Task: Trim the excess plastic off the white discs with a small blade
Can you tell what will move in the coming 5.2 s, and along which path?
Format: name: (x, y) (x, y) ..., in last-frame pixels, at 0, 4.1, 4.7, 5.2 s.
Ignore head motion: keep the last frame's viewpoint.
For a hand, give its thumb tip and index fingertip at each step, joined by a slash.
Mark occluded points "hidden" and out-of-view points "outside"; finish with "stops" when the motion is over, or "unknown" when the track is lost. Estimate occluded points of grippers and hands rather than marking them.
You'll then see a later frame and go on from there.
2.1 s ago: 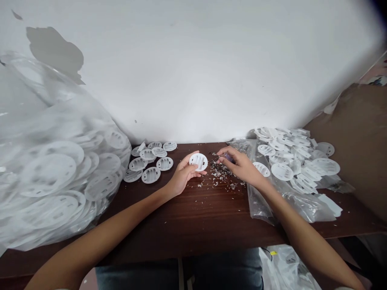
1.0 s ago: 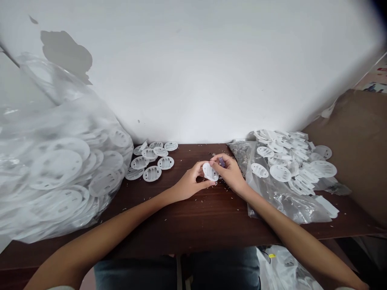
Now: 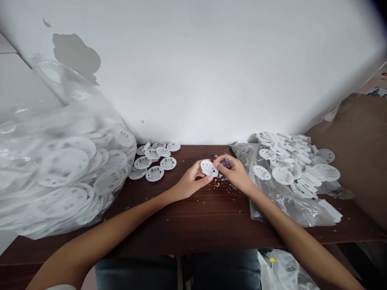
purple-handled small blade tool: (227, 164) (306, 192) (242, 180) (220, 176)
right hand: (216, 163)/(215, 164) (237, 169)/(234, 161) (218, 173)/(210, 159) (216, 176)/(206, 162)

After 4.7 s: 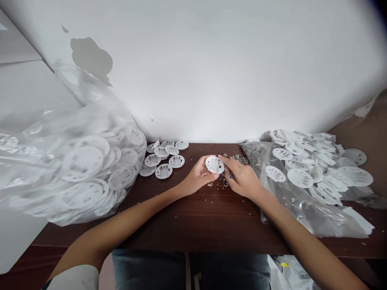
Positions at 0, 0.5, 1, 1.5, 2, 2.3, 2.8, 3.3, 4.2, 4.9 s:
purple-handled small blade tool: (253, 182) (229, 176) (251, 167) (244, 166) (244, 167) (245, 167) (245, 167) (246, 168) (246, 171) (246, 172)
left hand: (218, 175)/(216, 158) (217, 175)/(216, 157) (216, 176)/(219, 161) (215, 173)/(218, 160) (216, 174)/(219, 161) (216, 174)/(219, 161) (215, 174)/(219, 161) (216, 173)/(219, 161) (217, 175)/(221, 164) (216, 174)/(221, 164)
right hand: (227, 172)/(218, 158) (224, 175)/(214, 161) (249, 160)/(238, 157) (244, 155)/(238, 166) (243, 159)/(239, 168) (243, 160)/(240, 169) (244, 158)/(240, 168) (245, 159)/(240, 169) (245, 162)/(240, 174) (245, 162)/(240, 174)

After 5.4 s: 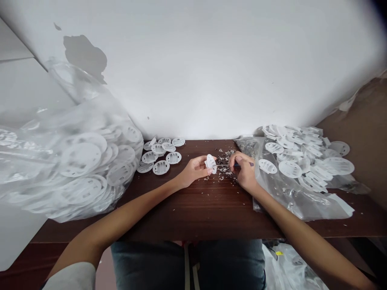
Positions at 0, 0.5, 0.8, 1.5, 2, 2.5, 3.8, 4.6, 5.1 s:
white plastic disc: (211, 164) (211, 163) (210, 162) (204, 158) (204, 158) (205, 158) (208, 160) stops
left hand: (213, 171)/(215, 158) (211, 169)/(217, 159) (209, 167)/(216, 159) (198, 153)/(212, 156) (199, 154)/(212, 155) (199, 154)/(213, 156) (205, 160)/(214, 154) (209, 166)/(213, 154) (209, 167)/(211, 154)
right hand: (235, 156)/(232, 168) (237, 156)/(233, 164) (235, 158)/(233, 163) (230, 158)/(226, 163) (229, 161)/(225, 165) (228, 162)/(225, 167) (231, 162)/(227, 169) (234, 159)/(230, 163) (233, 159)/(229, 163)

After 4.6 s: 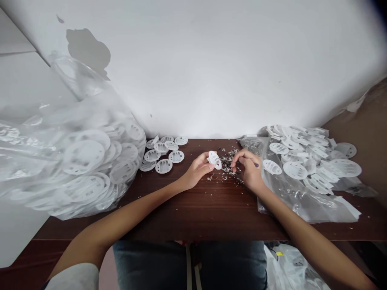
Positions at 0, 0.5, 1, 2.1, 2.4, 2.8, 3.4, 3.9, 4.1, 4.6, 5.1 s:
white plastic disc: (215, 160) (214, 160) (213, 160) (212, 161) (212, 162) (210, 158) (212, 160) (210, 157) stops
purple-handled small blade tool: (243, 162) (241, 162) (240, 163) (239, 164) (239, 164) (237, 163) (227, 162) (238, 162) (234, 167) (223, 170) (220, 165)
left hand: (214, 166)/(217, 154) (214, 166)/(215, 153) (212, 166)/(214, 154) (212, 167)/(214, 154) (213, 169)/(214, 155) (209, 163)/(211, 153) (212, 165)/(215, 157) (214, 163)/(211, 154) (212, 161)/(210, 153) (212, 161)/(208, 153) (211, 160)/(207, 156)
right hand: (239, 158)/(235, 163) (238, 159)/(234, 163) (237, 159)/(233, 164) (237, 160)/(232, 164) (237, 160)/(233, 165) (235, 159)/(230, 164) (222, 165)/(217, 162) (228, 158)/(226, 158) (227, 161)/(226, 157) (217, 172)/(221, 163) (218, 167)/(218, 165)

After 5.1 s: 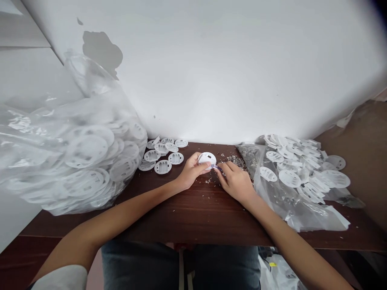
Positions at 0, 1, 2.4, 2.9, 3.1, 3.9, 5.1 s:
white plastic disc: (207, 160) (205, 160) (203, 160) (202, 159) (203, 160) (216, 166) (218, 169)
purple-handled small blade tool: (219, 168) (221, 169) (221, 162) (233, 151) (229, 154) (230, 156) (243, 163)
left hand: (211, 163)/(207, 159) (211, 164)/(205, 159) (208, 162)/(202, 160) (208, 161)/(202, 157) (208, 163)/(205, 158) (209, 171)/(216, 171) (210, 172)/(213, 169)
right hand: (217, 170)/(217, 168) (218, 170)/(219, 168) (222, 162)/(223, 162) (230, 154)/(229, 156) (226, 158)/(227, 159) (226, 157)/(226, 160) (238, 169)/(246, 170)

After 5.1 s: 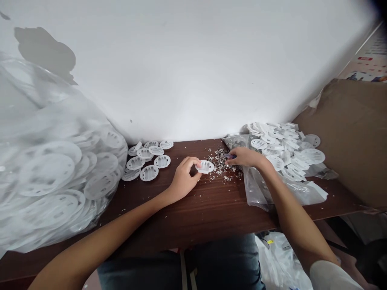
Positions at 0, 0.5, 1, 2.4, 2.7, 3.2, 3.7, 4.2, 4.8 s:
white plastic disc: (205, 167) (208, 170) (210, 174) stops
purple-handled small blade tool: (230, 156) (230, 155) (228, 154) (214, 157) (213, 160) (213, 155) (210, 160) stops
left hand: (198, 171)/(200, 169) (200, 174)/(204, 172) (201, 176)/(204, 176) (203, 177)/(205, 172) stops
right hand: (226, 163)/(233, 163) (227, 160)/(228, 162) (226, 159)/(226, 158) (210, 167)/(210, 167) (210, 169)/(209, 169) (209, 163)/(211, 164) (208, 168)/(211, 170) (207, 168)/(212, 171) (208, 168)/(209, 169)

